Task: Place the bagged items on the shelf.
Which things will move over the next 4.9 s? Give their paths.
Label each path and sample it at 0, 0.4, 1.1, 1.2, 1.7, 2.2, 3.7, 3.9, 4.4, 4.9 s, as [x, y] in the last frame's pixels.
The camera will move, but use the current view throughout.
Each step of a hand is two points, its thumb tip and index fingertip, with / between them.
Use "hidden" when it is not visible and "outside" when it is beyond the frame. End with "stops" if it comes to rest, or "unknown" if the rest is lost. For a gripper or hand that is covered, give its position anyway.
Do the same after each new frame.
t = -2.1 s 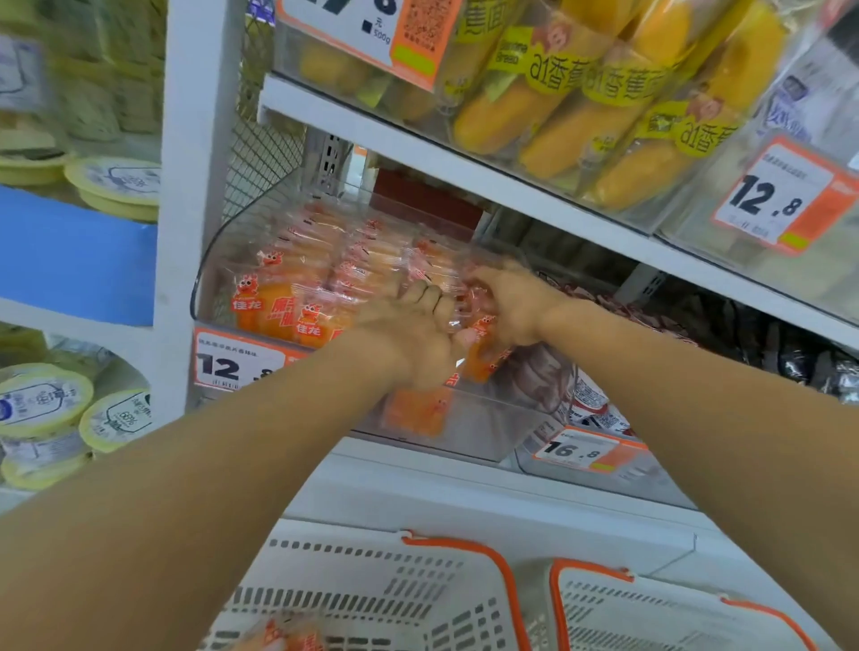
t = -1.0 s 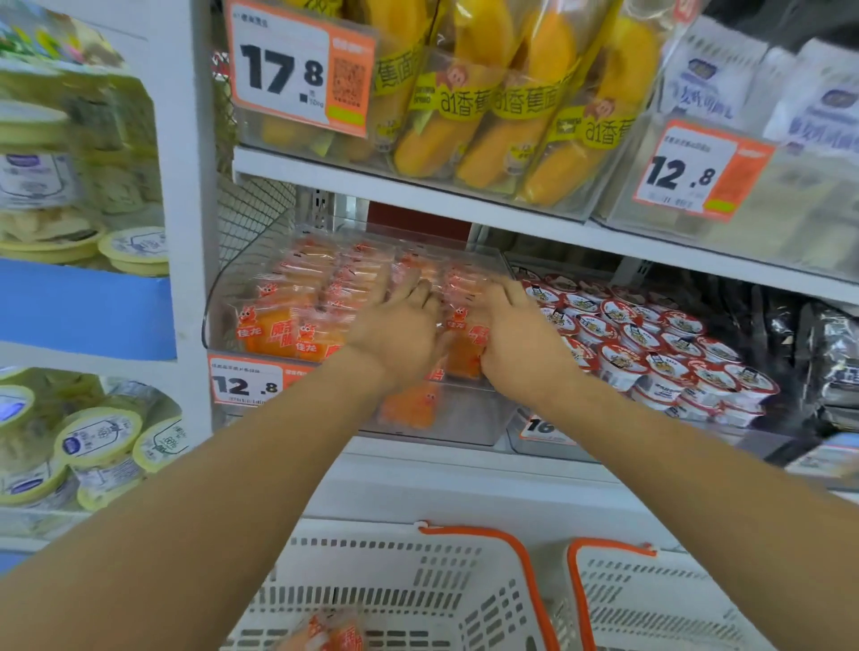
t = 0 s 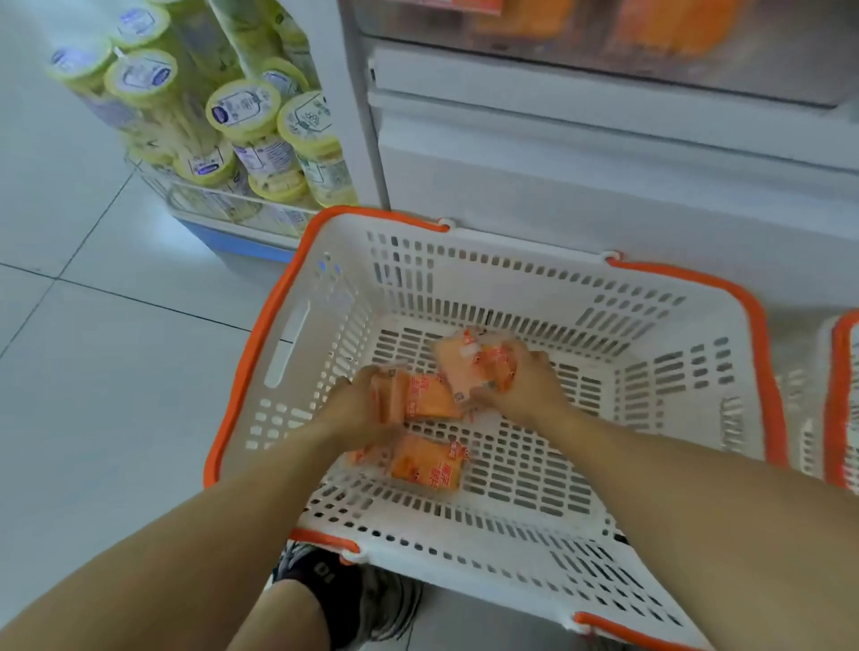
orange snack packet: [474, 365] [475, 362] [535, 413] [562, 410] [857, 119] outside outside [820, 23] [785, 47] outside
pair of orange snack packets: [383, 403] [375, 395] [394, 415] [397, 413] [703, 174] hidden [659, 37] outside outside outside
left hand: [399, 437]/[378, 369] [377, 410]/[380, 380] [400, 394]/[371, 384] [408, 380]/[395, 382] [595, 67]/[600, 129] outside [602, 75]/[526, 100] [646, 37]/[564, 69] outside/[636, 60] outside/[595, 5]
right hand: [462, 394]/[497, 345] [459, 384]/[491, 343] [513, 402]/[533, 385] [536, 389]/[552, 386] [809, 153]/outside [852, 31]/outside [858, 51]/outside [816, 45]/outside [745, 106]/outside outside

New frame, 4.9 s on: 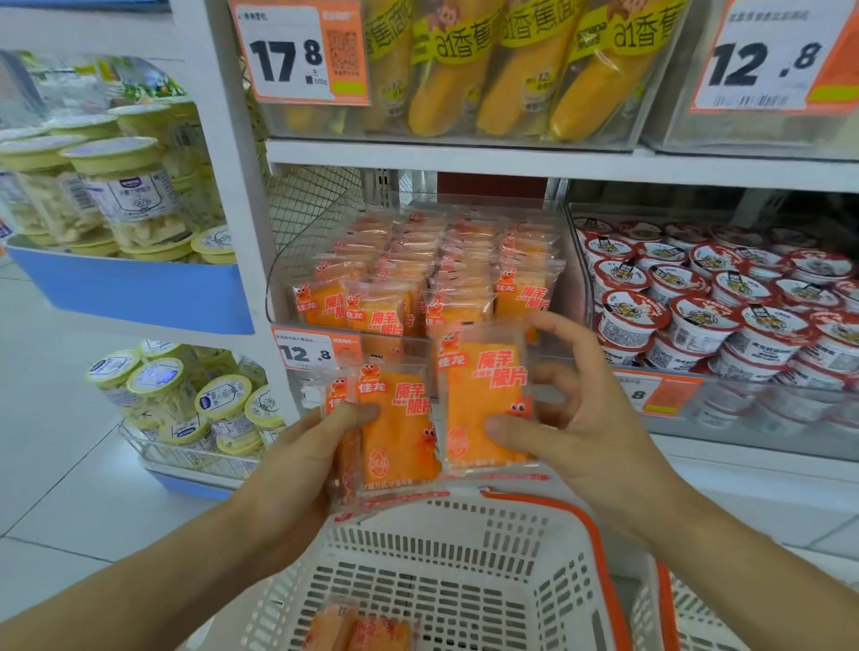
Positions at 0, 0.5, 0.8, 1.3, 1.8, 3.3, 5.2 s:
orange snack packet: [486, 401] [472, 430] [485, 423] [505, 450] [541, 294] [524, 339] [524, 339]
pair of orange snack packets: [387, 432] [382, 428] [402, 423] [460, 423] [550, 247] [526, 313] [526, 313]
orange snack packet: [381, 635] [381, 635] [381, 635] [381, 635] [381, 635] [381, 635] [463, 495]
left hand: [378, 407]/[390, 399] [411, 397]/[404, 391] [407, 375]/[421, 380] [514, 408]/[508, 364] [497, 322]/[485, 280] [395, 464]/[396, 452] unknown
right hand: [483, 433]/[519, 326] [477, 468]/[466, 410] [478, 475]/[467, 408] [514, 470]/[502, 327] [536, 320]/[565, 222] [441, 476]/[434, 466] [498, 541]/[452, 473]

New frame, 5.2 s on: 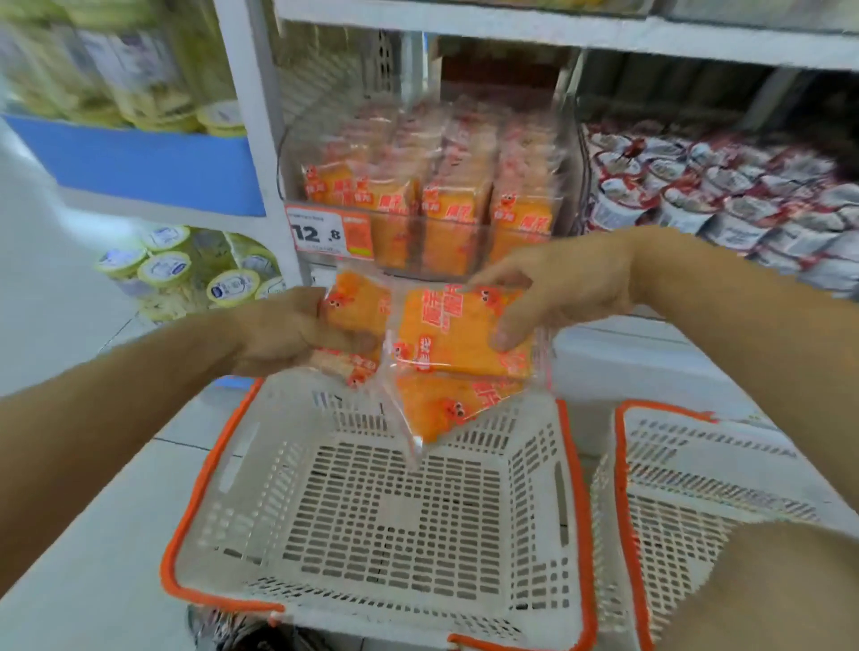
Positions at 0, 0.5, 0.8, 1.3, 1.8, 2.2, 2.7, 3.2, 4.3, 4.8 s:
orange snack packet: [463, 330] [442, 259] [441, 206] [298, 133] [305, 157] [303, 177] [311, 179] stops
orange snack packet: hidden [399, 345] [346, 316] [291, 281] [310, 289] [308, 289] [314, 293] [330, 269] [392, 194] [392, 217]
orange snack packet: hidden [357, 284] [296, 285] [231, 253] [251, 257] [251, 255] [254, 255] [271, 232] [315, 161] [468, 128]
right hand: [490, 357]/[452, 326] [460, 278]/[448, 284] [471, 197]/[446, 209] [311, 159]/[322, 125] [325, 197]/[342, 151] [315, 178]/[310, 169] [313, 157]/[322, 161] [307, 127]/[324, 141] [385, 188]/[409, 158] [470, 108]/[475, 69]

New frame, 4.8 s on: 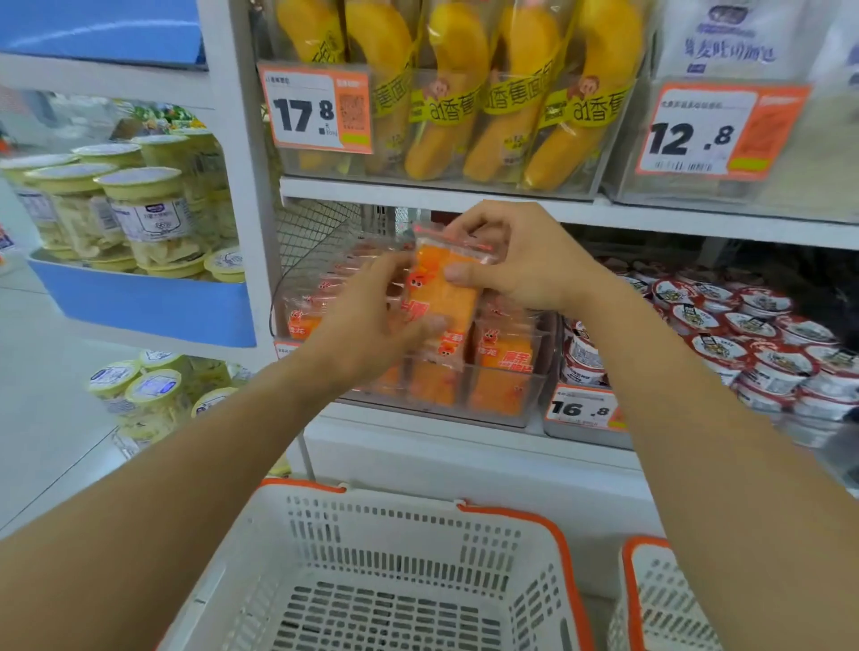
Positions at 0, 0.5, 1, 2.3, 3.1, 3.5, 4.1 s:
orange snack packet: [442, 295] [437, 348] [438, 357] [436, 357] [436, 377] stops
left hand: [444, 315]/[422, 259] [388, 333]/[389, 301] [393, 327]/[393, 324] [402, 316]/[393, 327] [373, 300]/[377, 268] [385, 297]/[384, 269] [419, 277]/[410, 268]
right hand: [445, 273]/[449, 241] [427, 335]/[438, 314] [445, 340]/[431, 324] [431, 335]/[447, 318] [423, 325]/[434, 344] [417, 317]/[426, 295] [423, 269]/[442, 256]

